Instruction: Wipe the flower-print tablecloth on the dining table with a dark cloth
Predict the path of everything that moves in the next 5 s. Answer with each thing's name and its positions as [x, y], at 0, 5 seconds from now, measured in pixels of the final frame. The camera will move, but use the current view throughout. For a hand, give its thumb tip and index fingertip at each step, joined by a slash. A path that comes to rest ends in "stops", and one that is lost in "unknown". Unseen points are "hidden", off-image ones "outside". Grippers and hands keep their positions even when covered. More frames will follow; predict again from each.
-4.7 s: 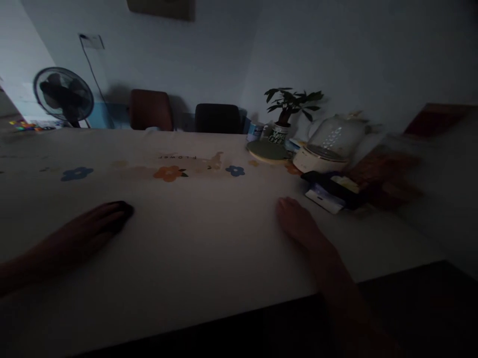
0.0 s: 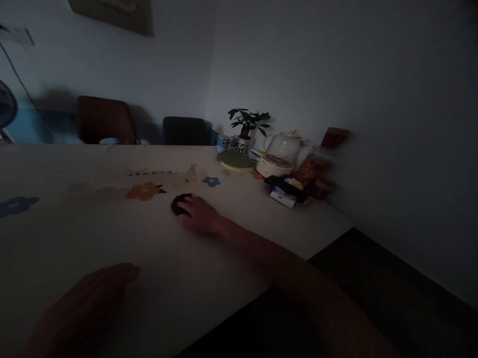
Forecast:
dark wiping cloth: [182, 205] [44, 270]
right hand: [178, 217]/[177, 204] [30, 303]/[24, 276]

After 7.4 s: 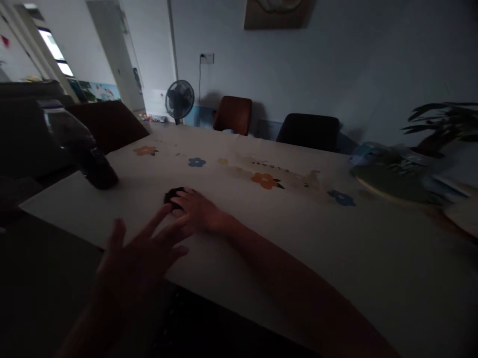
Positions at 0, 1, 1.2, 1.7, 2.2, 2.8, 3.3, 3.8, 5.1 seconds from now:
dark wiping cloth: [176, 200] [335, 249] [300, 233] [207, 194] [187, 184] [297, 239] [237, 206] [149, 173] [318, 281]
left hand: [126, 215]/[163, 209] [175, 227]/[202, 214] [176, 228]/[202, 215] [175, 230]/[203, 216] [167, 229]/[198, 219] [134, 258]/[146, 237] [134, 262]/[147, 241] [135, 264]/[148, 237] [127, 261]/[135, 234]
right hand: [171, 210]/[170, 200] [336, 264]/[322, 241] [302, 247]/[291, 229] [203, 204]/[200, 192] [184, 194]/[183, 184] [300, 257]/[288, 236] [235, 220]/[228, 205] [138, 179]/[140, 172] [328, 307]/[307, 278]

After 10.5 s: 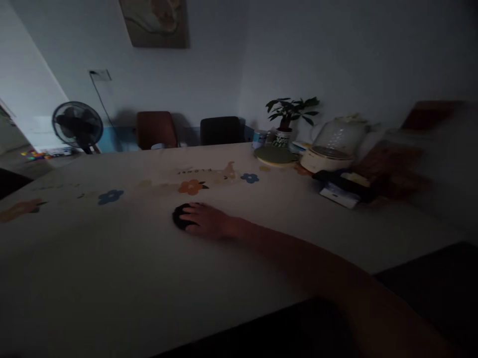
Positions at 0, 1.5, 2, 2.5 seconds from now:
dark wiping cloth: [185, 216] [115, 247] [119, 256] [215, 224]
right hand: [184, 229]/[178, 217] [105, 270]/[103, 249] [114, 278]/[111, 258] [231, 212]/[227, 199]

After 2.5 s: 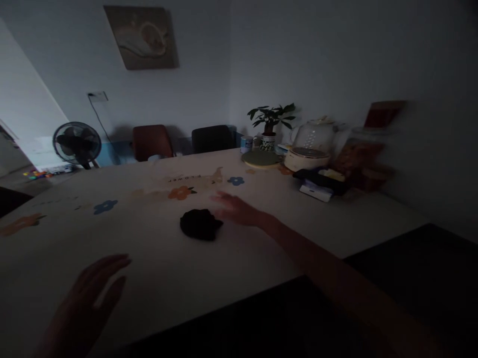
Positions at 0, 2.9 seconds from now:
dark wiping cloth: [200, 224] [193, 215]
left hand: [136, 270]/[144, 253] [193, 233]/[200, 216]
right hand: [214, 211]/[211, 200] [270, 185]/[281, 197]

